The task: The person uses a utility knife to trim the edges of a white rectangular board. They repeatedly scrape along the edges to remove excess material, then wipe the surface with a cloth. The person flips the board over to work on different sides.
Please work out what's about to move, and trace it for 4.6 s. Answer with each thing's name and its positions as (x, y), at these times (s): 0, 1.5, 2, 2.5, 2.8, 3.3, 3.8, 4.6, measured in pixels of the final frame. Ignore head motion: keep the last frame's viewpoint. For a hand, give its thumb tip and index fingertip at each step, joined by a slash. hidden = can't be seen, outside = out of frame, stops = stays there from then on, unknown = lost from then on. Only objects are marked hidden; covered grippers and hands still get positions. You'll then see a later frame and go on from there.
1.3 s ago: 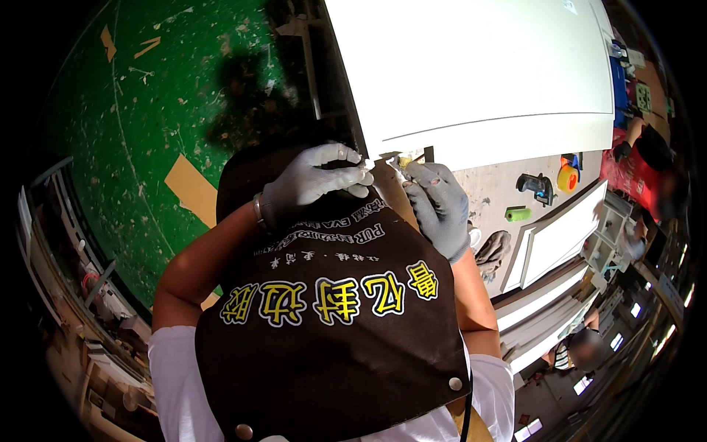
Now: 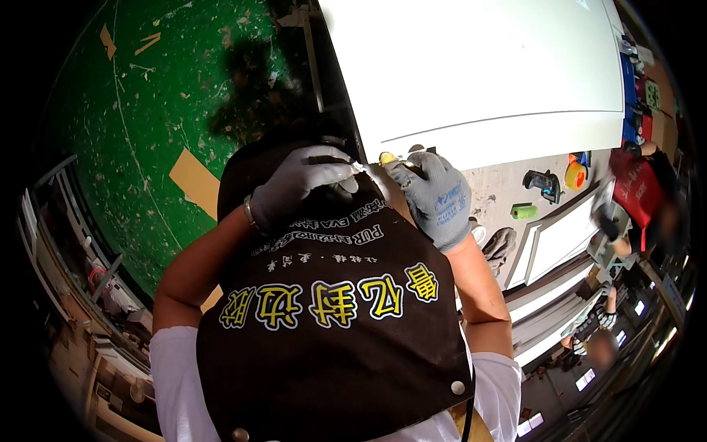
yellow utility knife: (389, 161) (401, 170) (391, 158) (392, 155) (401, 156) (388, 159) (387, 162) (397, 159)
left hand: (348, 168)/(355, 174) (335, 154)/(347, 161) stops
right hand: (402, 184)/(387, 161) (415, 195)/(401, 172) (410, 187)/(393, 161) (415, 174)/(393, 158) (422, 174)/(398, 156) (415, 178)/(390, 161) (414, 183)/(387, 163) (413, 178)/(397, 163)

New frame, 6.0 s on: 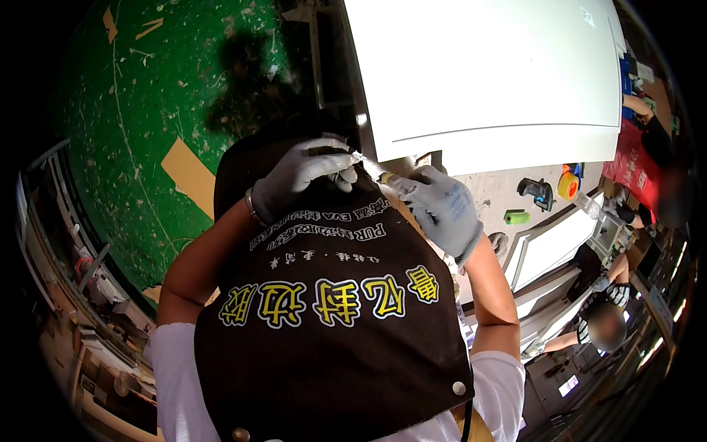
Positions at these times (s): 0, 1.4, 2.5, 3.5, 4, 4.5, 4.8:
yellow utility knife: (389, 179) (409, 152) (385, 175) (401, 152) (407, 151) (397, 159) (432, 142)
left hand: (343, 158)/(354, 165) (345, 156)/(354, 163) (356, 175)/(364, 176) (354, 169)/(353, 186) (349, 169)/(352, 180) (349, 164)/(355, 174) (331, 126)/(347, 131)
right hand: (419, 196)/(402, 180) (422, 177)/(407, 155) (408, 196)/(391, 176) (417, 177)/(400, 155) (426, 170)/(407, 153) (421, 182)/(403, 164) (427, 159)/(434, 128)

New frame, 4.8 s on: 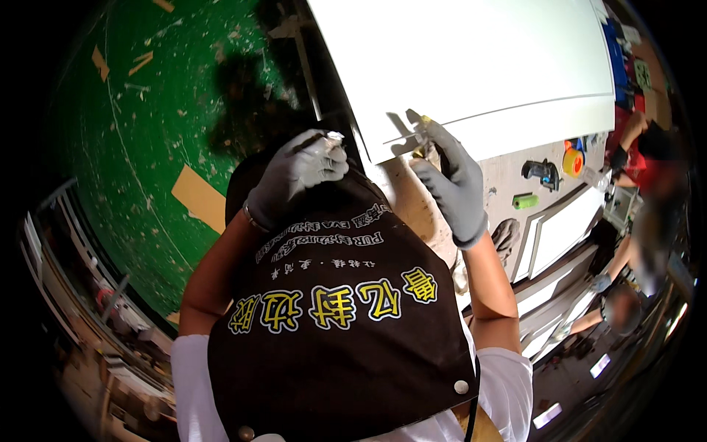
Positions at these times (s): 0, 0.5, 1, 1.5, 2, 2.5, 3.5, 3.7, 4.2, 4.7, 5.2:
white rectangular board: (464, 46) (464, 46) (506, 55) (507, 68) (476, 73) (460, 70) stops
yellow utility knife: (423, 138) (367, 205) (476, 247) (474, 226) (502, 226) (418, 150) (406, 140) (405, 144) (402, 147) stops
left hand: (325, 137)/(341, 140) (314, 79)/(335, 69) (325, 67)/(352, 69) (331, 90)/(356, 90) (339, 102)/(357, 97) (308, 122)/(328, 113) (293, 147)/(312, 138) (292, 149)/(311, 139) (296, 152)/(315, 143) stops
right hand: (420, 156)/(423, 125) (355, 210)/(357, 188) (472, 256)/(481, 247) (476, 236)/(474, 227) (499, 236)/(502, 222) (442, 175)/(428, 152) (435, 161)/(409, 142) (434, 162)/(408, 145) (427, 163)/(407, 149) stops

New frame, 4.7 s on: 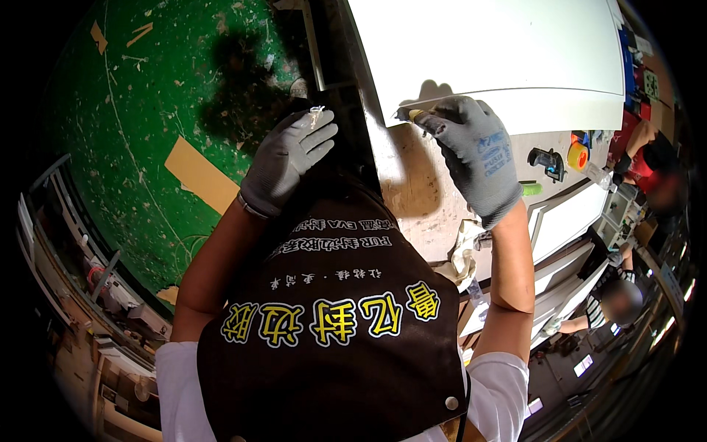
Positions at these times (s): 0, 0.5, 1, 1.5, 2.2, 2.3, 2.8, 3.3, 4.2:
white rectangular board: (486, 35) (486, 35) (486, 35) (486, 35) (486, 35) (486, 35) (486, 35) (486, 35) (477, 8)
yellow utility knife: (416, 114) (416, 120) (415, 122) (437, 111) (404, 140) (418, 133) (393, 160) (425, 160) (417, 147)
left hand: (299, 113)/(319, 108) (299, 119)/(317, 108) (299, 118)/(318, 112) (297, 124)/(316, 114) (301, 124)/(320, 115) (302, 124)/(320, 115) (302, 126)/(318, 120) (309, 113)/(321, 108) (346, 49)/(363, 49)
right hand: (444, 136)/(422, 117) (441, 137)/(419, 119) (439, 137)/(421, 122) (457, 138)/(440, 114) (427, 163)/(413, 135) (432, 160)/(418, 134) (407, 186)/(398, 165) (430, 168)/(424, 157) (431, 179)/(434, 152)

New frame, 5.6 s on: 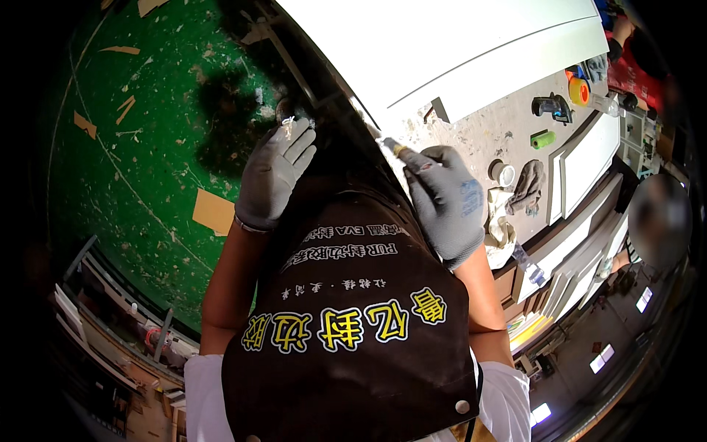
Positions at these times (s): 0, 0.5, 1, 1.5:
white rectangular board: (425, 20) (425, 20) (425, 20) (525, 14)
yellow utility knife: (400, 150) (406, 140) (407, 157) (451, 138)
left hand: (273, 133)/(292, 118) (275, 136)/(293, 122) (278, 132)/(296, 120) (273, 56)/(306, 45)
right hand: (413, 178)/(400, 150) (418, 169)/(409, 143) (415, 177)/(408, 157) (491, 204)/(495, 200)

